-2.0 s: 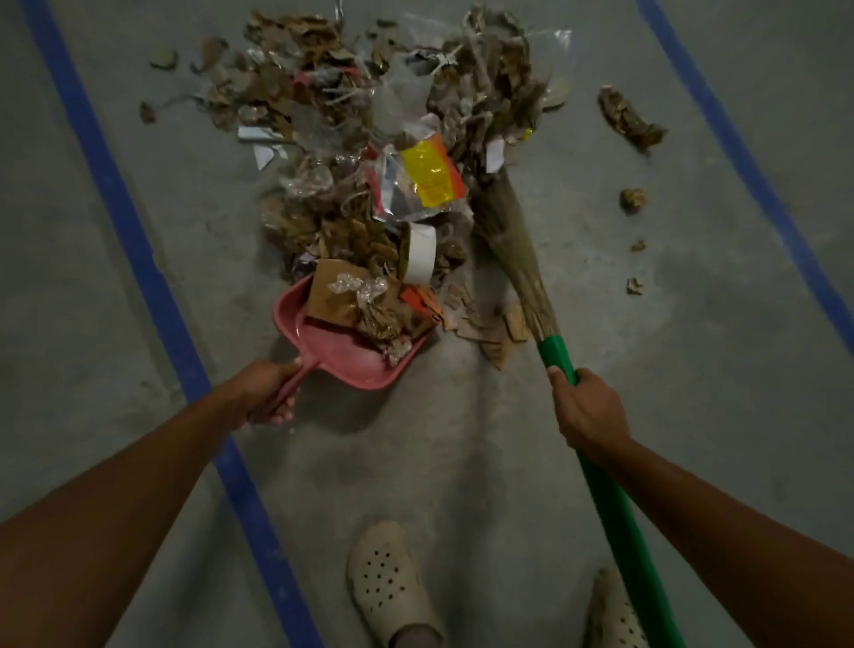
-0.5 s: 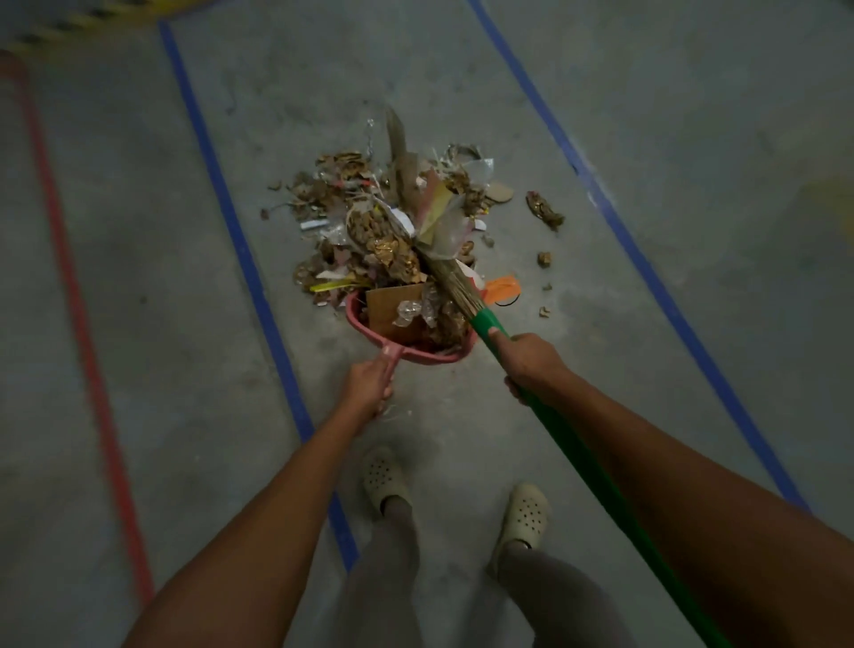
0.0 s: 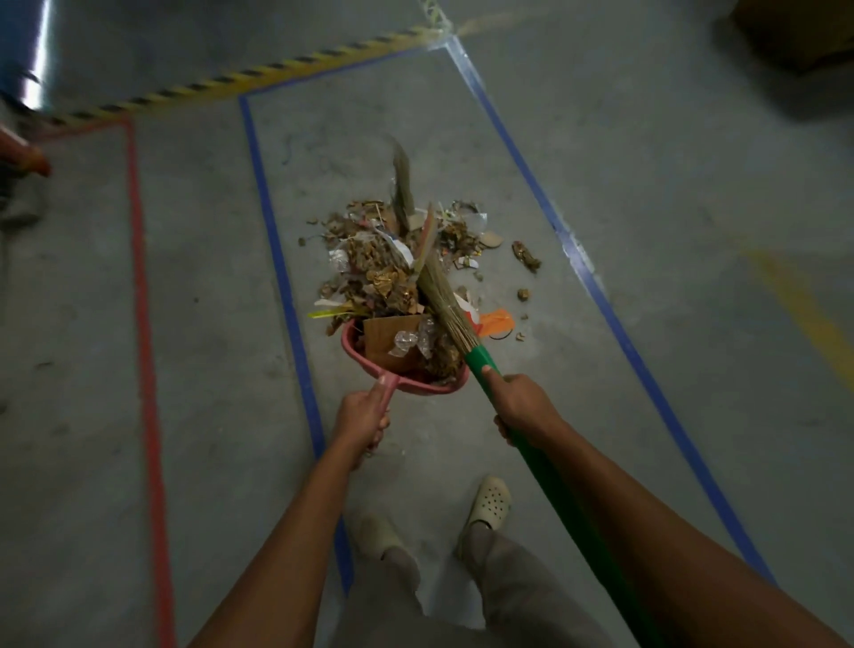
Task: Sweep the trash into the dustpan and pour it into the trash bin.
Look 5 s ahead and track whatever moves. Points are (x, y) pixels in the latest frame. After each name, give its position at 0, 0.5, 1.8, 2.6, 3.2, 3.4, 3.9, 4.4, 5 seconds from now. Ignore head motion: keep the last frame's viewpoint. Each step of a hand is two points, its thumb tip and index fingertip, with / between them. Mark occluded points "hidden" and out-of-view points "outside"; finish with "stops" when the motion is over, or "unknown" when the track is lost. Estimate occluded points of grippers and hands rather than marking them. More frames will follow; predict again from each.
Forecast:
pink plastic dustpan: (403, 358) (354, 445) outside outside outside outside outside outside outside
grass broom with green handle: (479, 361) (451, 452) outside outside outside outside outside outside outside
bunch of cardboard scraps and wrappers: (394, 305) (363, 341) outside outside outside outside outside outside outside
left hand: (384, 374)/(388, 408) (333, 454)/(339, 493) outside outside outside outside outside outside outside
right hand: (486, 365)/(488, 398) (456, 464)/(461, 505) outside outside outside outside outside outside outside

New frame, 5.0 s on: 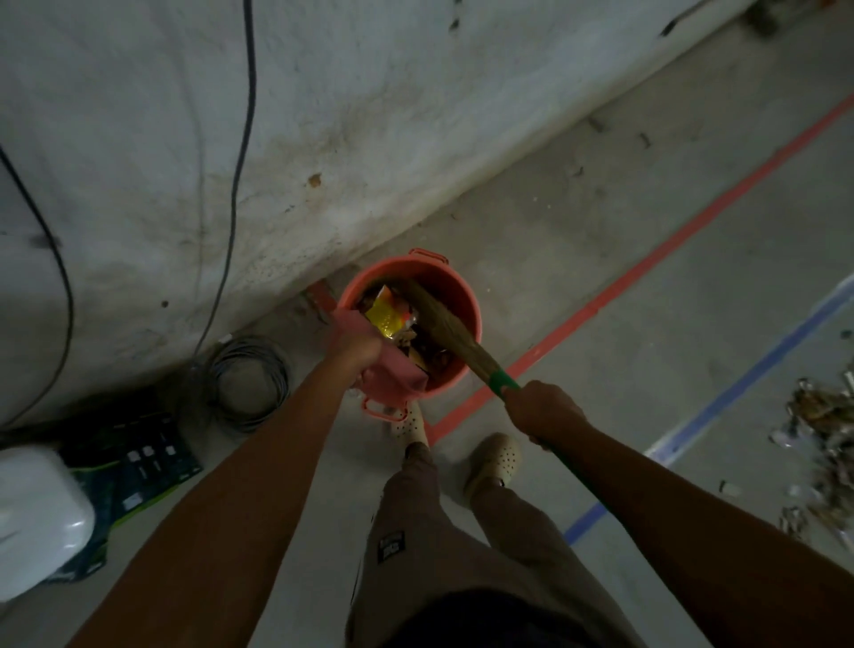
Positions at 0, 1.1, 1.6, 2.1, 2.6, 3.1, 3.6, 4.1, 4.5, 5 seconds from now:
pink plastic dustpan: (382, 358) (797, 473) outside outside outside outside outside outside outside outside
grass broom with green handle: (503, 385) outside outside outside outside (846, 626) outside (820, 549) outside outside
pile of mixed trash: (825, 448) (825, 448) (825, 448) (825, 448) (825, 448) (825, 448) (825, 448) (825, 448) outside outside
left hand: (392, 353)/(380, 360) (764, 494)/(728, 524) outside outside outside (852, 507)/(850, 511) outside outside/(850, 480) outside outside
right hand: (506, 387)/(523, 413) outside outside outside outside (851, 631)/(838, 642) outside (822, 547)/(802, 540) outside outside

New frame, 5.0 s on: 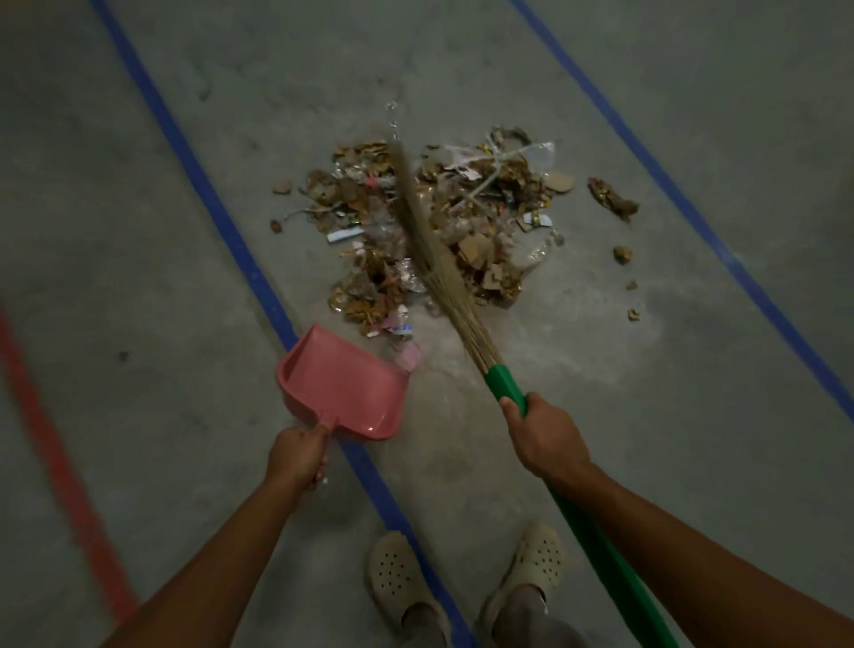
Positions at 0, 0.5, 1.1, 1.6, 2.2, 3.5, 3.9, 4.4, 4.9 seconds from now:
pink plastic dustpan: (343, 385) (311, 382) (390, 314) (398, 271) (415, 257) (483, 230) (609, 219) (762, 400) hidden
grass broom with green handle: (503, 382) (424, 364) (593, 339) (589, 295) (495, 290) (561, 267) (756, 279) outside hidden
bunch of paper and plastic scraps: (460, 254) (460, 254) (477, 210) (469, 226) (438, 227) (499, 182) (650, 104) outside hidden
pile of mixed trash: (427, 214) (429, 230) (461, 184) (457, 190) (419, 178) (423, 185) stops
left hand: (331, 412)/(321, 447) (302, 408)/(296, 438) (375, 334)/(362, 359) (382, 282)/(367, 304) (401, 265)/(387, 284) (470, 244)/(457, 278) (592, 231)/(577, 302) (726, 424)/(674, 544) unknown
right hand: (503, 395)/(519, 417) (424, 371)/(438, 382) (600, 347)/(612, 365) (590, 300)/(596, 327) (496, 289)/(505, 314) (567, 266)/(572, 303) (777, 287)/(767, 361) outside unknown

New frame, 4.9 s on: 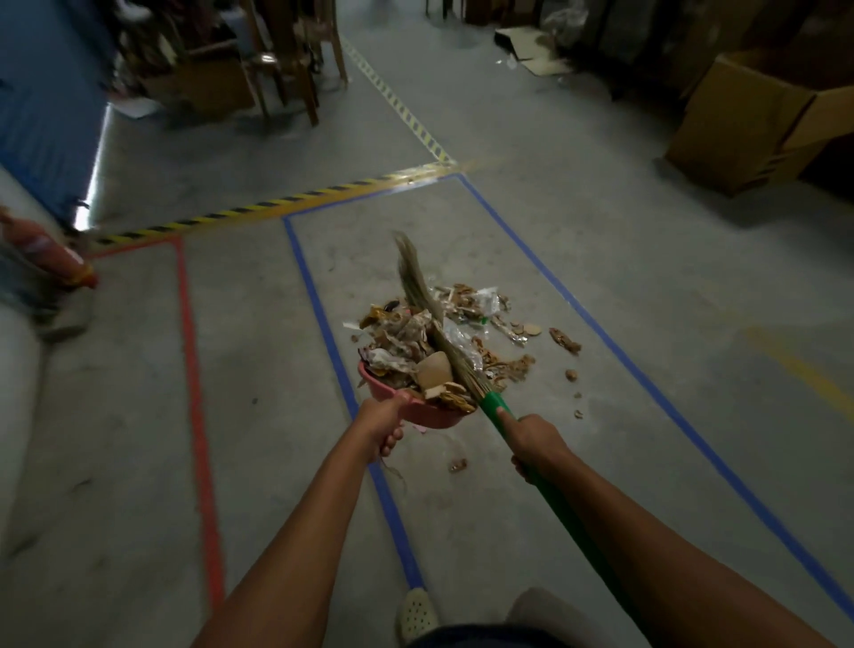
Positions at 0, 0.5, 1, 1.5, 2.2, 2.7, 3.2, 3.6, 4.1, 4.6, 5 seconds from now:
pink plastic dustpan: (416, 394) (382, 530) outside outside hidden hidden outside outside outside outside outside
grass broom with green handle: (495, 406) (486, 511) outside outside hidden outside outside outside outside outside outside
bunch of paper and plastic scraps: (416, 354) (370, 477) outside hidden hidden hidden outside outside outside stops
left hand: (407, 394)/(404, 421) (375, 542)/(384, 584) outside unknown
right hand: (501, 409)/(508, 445) (493, 518)/(510, 551) outside outside unknown

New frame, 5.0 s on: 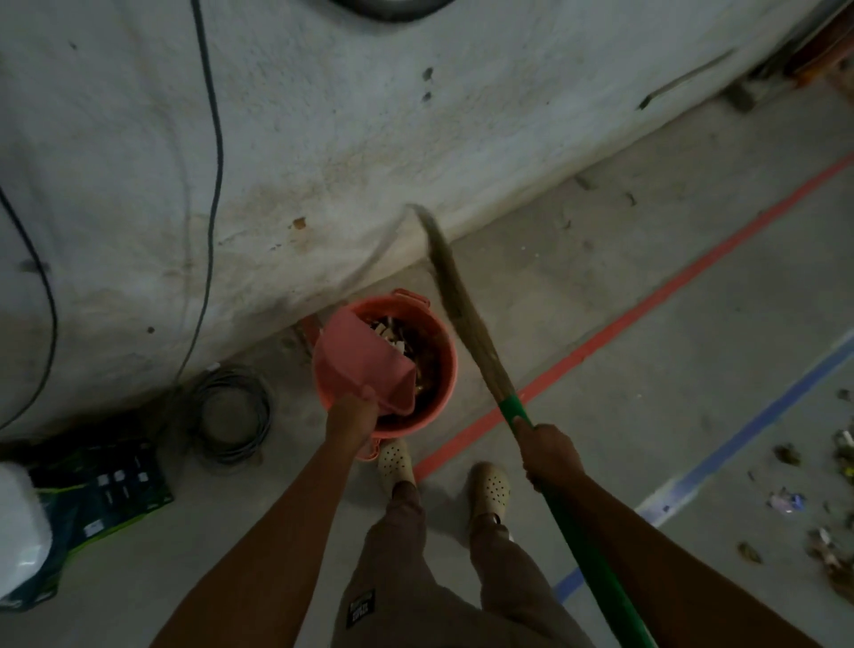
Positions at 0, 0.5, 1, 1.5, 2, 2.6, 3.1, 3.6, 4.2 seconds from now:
pink plastic dustpan: (366, 361) (400, 349) (398, 365) (396, 399) (394, 416) (424, 406) (659, 505) outside outside
grass broom with green handle: (514, 410) (512, 415) (531, 398) (529, 433) (539, 413) (575, 493) outside outside outside
left hand: (368, 387)/(367, 404) (398, 364)/(384, 386) (390, 386)/(386, 409) (394, 424)/(399, 431) (392, 444)/(402, 467) (412, 463)/(408, 492) (581, 574)/(598, 572) outside outside
right hand: (517, 418)/(523, 450) (518, 423)/(523, 438) (536, 403)/(545, 427) (536, 435)/(554, 451) (546, 418)/(569, 436) (577, 513)/(583, 539) outside outside outside

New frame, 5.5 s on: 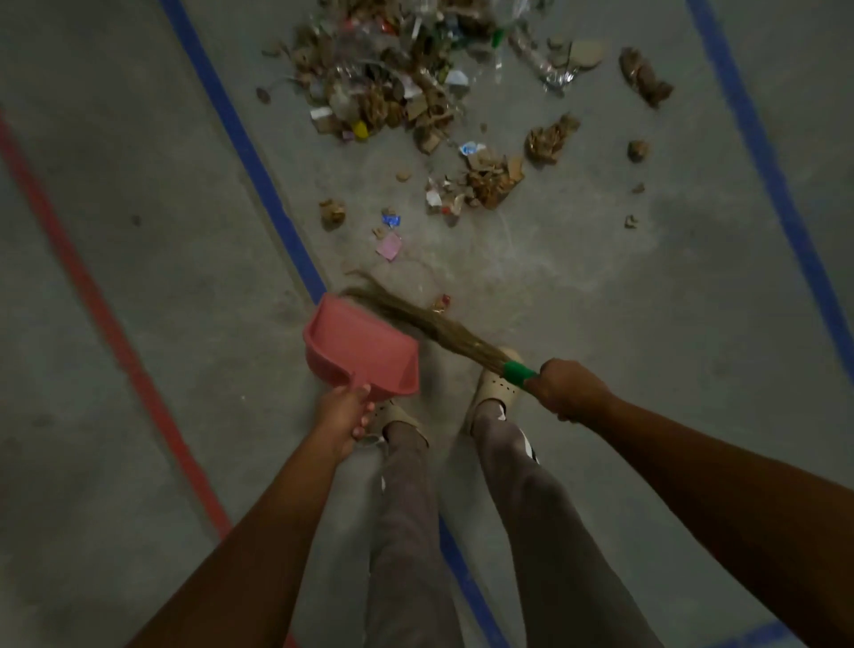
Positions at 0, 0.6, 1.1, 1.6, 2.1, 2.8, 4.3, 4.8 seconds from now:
pink plastic dustpan: (362, 347) (320, 313) (285, 305) (212, 252) (128, 125) (182, 95) (262, 93) (366, 113)
grass broom with green handle: (518, 374) (491, 314) (402, 299) (381, 213) (278, 119) (283, 129) (395, 187) (493, 212)
pile of mixed trash: (407, 73) (407, 73) (407, 73) (412, 48) (410, 48) (410, 48) (476, 45) (491, 49)
left hand: (366, 389)/(370, 393) (327, 350)/(328, 356) (291, 342)/(293, 344) (229, 292)/(231, 296) (145, 174)/(141, 181) (180, 138)/(181, 139) (248, 114)/(236, 126) (339, 117)/(325, 139)
right hand: (526, 379)/(545, 389) (497, 324)/(502, 343) (407, 303)/(424, 317) (386, 224)/(395, 238) (281, 127)/(297, 152) (281, 135)/(293, 152) (391, 192)/(386, 212) (489, 222)/(484, 238)

